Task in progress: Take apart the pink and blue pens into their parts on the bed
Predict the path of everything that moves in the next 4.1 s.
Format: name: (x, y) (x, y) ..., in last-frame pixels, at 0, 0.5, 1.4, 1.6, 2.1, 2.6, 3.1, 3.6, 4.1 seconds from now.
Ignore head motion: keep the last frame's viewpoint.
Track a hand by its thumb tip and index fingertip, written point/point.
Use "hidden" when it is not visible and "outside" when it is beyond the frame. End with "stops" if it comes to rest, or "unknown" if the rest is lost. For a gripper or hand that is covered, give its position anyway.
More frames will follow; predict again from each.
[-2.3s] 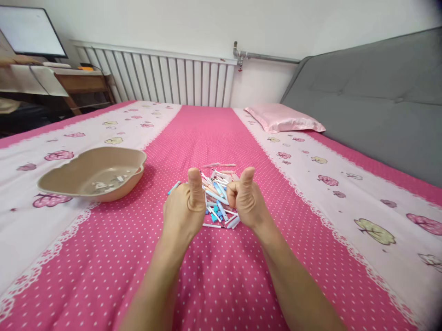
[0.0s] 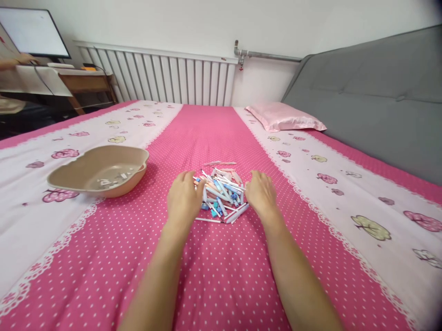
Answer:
left hand: (205, 178)/(197, 172) outside (83, 320)/(86, 279) (79, 316)/(86, 279) (90, 300)/(92, 273) (92, 299)/(92, 273) unknown
right hand: (249, 183)/(251, 174) (268, 194)/(276, 190) (271, 251)/(282, 238) (276, 250)/(281, 239) stops

